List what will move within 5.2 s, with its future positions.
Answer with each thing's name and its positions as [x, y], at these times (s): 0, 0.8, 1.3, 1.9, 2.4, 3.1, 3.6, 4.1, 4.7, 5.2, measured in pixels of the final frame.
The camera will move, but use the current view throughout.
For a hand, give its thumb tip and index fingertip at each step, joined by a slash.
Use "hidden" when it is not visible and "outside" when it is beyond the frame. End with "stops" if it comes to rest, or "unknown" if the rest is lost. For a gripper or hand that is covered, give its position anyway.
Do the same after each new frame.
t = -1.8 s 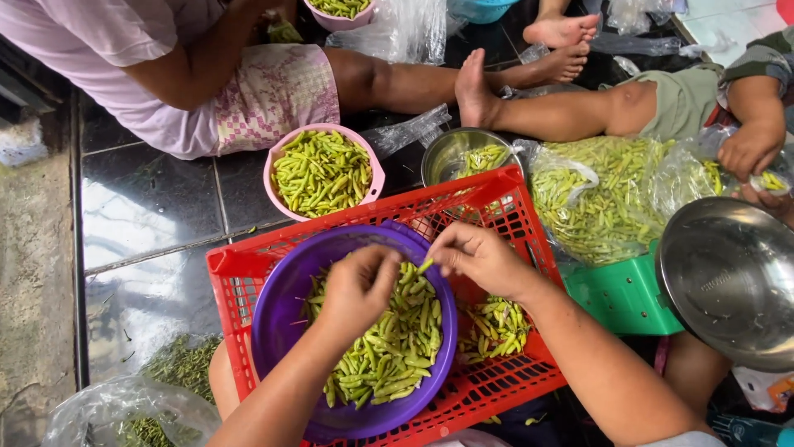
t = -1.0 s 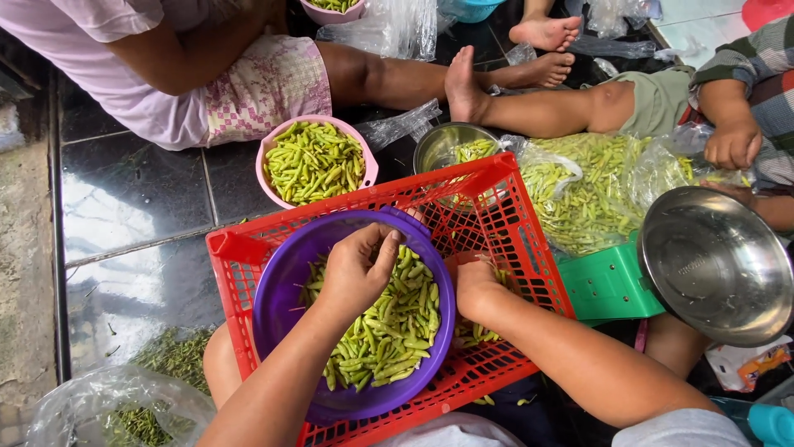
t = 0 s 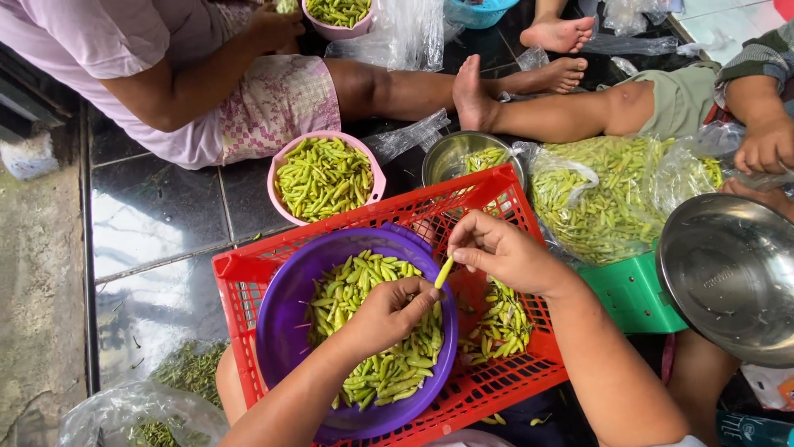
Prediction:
pale green chili pepper: [443, 273] [414, 251] hidden hidden hidden hidden hidden hidden hidden hidden
few green chili peppers: hidden hidden hidden hidden [445, 268] [438, 279] [431, 265] [425, 262] [420, 260] [426, 267]
left hand: [434, 296]/[440, 305] [387, 262]/[390, 277] [373, 254]/[383, 263] [375, 254]/[384, 278] [411, 272]/[418, 288] [429, 286]/[430, 291] [414, 278]/[417, 286] [423, 279]/[416, 293] [408, 264]/[414, 265] [424, 285]/[434, 289]
right hand: [456, 254]/[450, 242] [434, 254]/[432, 254] [487, 276]/[490, 282] [488, 276]/[484, 275] [443, 250]/[438, 250] [431, 261]/[430, 266] [430, 249]/[429, 251] stops

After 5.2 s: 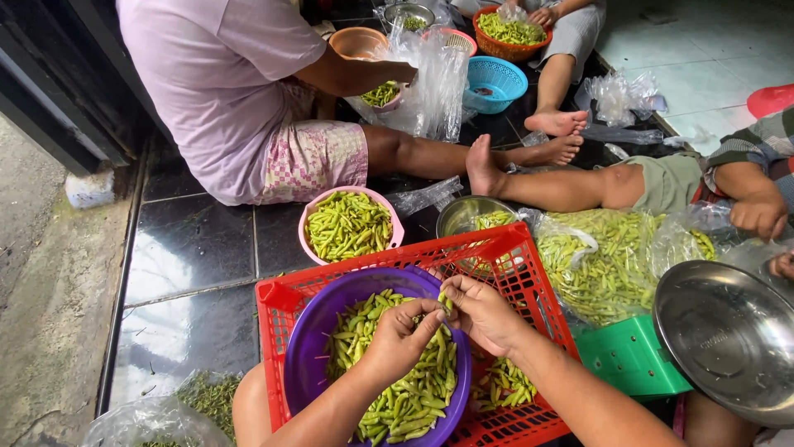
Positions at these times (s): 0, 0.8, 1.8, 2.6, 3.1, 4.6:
yellow-green chili pepper: hidden hidden [460, 296] [456, 300] [438, 292] hidden
left hand: [446, 313]/[454, 318] [407, 296]/[416, 307] [422, 303]/[438, 307] [443, 313]/[446, 318] [429, 295]/[424, 317] [417, 301]/[414, 315]
right hand: [446, 291]/[445, 291] [491, 343]/[494, 348] [464, 305]/[458, 296] [456, 310]/[450, 305] [438, 297]/[432, 292] [501, 332]/[505, 338]

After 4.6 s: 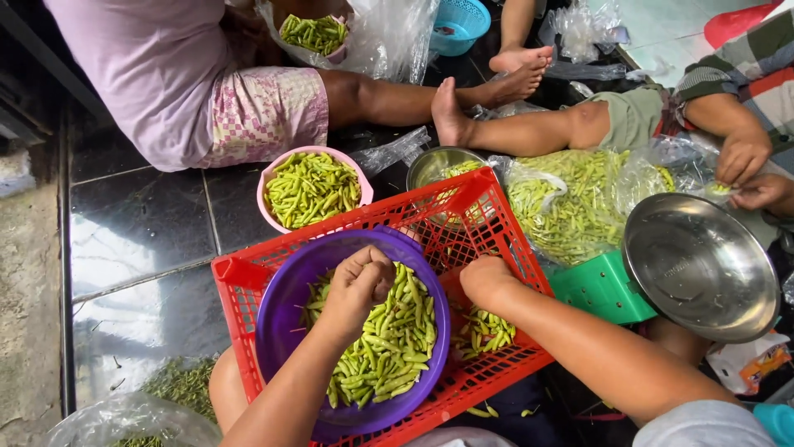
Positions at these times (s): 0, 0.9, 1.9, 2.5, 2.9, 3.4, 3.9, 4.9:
light green chili pepper: hidden hidden hidden [461, 283] [427, 284] [412, 262] [409, 260] hidden
left hand: [390, 267]/[388, 282] [406, 266]/[419, 272] [369, 237]/[376, 259] [382, 264]/[366, 258] [403, 264]/[409, 274] [416, 273]/[412, 282] [395, 259]/[394, 275] [396, 252]/[385, 269]
right hand: [477, 284]/[481, 289] [411, 247]/[407, 249] [479, 274]/[482, 276] [473, 277]/[462, 271] [442, 272]/[435, 274] [415, 266]/[411, 256] [418, 260]/[404, 258] [406, 263]/[401, 253]

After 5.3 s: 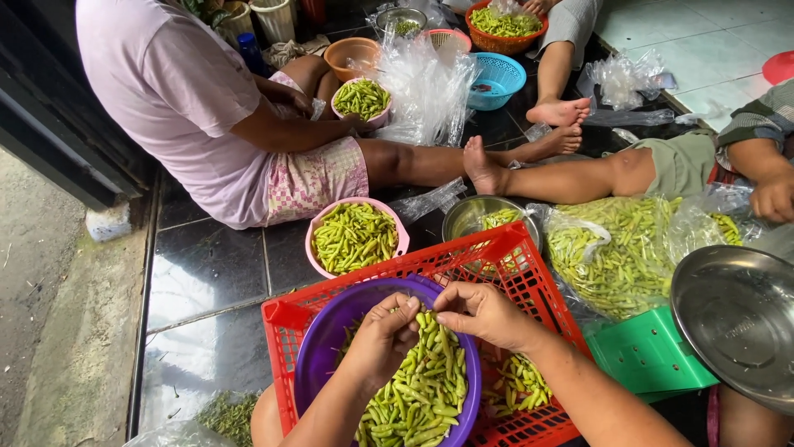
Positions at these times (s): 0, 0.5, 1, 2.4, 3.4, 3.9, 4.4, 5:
handful of green chili peppers: hidden hidden hidden hidden hidden hidden [516, 353] [382, 314]
left hand: [417, 304]/[408, 316] [421, 308]/[415, 319] [395, 287]/[399, 298] [210, 400]/[181, 374] [472, 363]/[477, 349] [467, 357]/[470, 347] [447, 328]/[461, 328] [368, 293]/[390, 287]
right hand: [438, 320]/[431, 312] [425, 329]/[422, 321] [425, 331]/[422, 302] [491, 319]/[487, 316] [522, 381]/[515, 371] [521, 376]/[510, 370] [524, 365]/[507, 352] [397, 335]/[365, 319]

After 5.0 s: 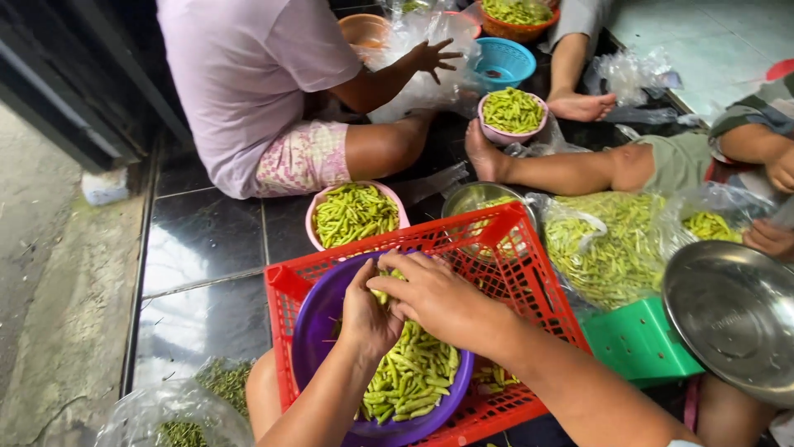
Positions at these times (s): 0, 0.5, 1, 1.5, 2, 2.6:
handful of green chili peppers: [387, 284] [398, 286] [414, 271] [422, 269] [426, 277] [431, 286]
left hand: [373, 264]/[394, 260] [389, 267]/[402, 271] [401, 270]/[409, 268] [412, 274]/[412, 279] [399, 265]/[400, 272] [417, 274]/[420, 282]
right hand: [402, 303]/[371, 286] [402, 279]/[390, 263] [424, 267]/[417, 265] [428, 265]/[423, 264] [405, 283]/[405, 273] [421, 266]/[417, 267]

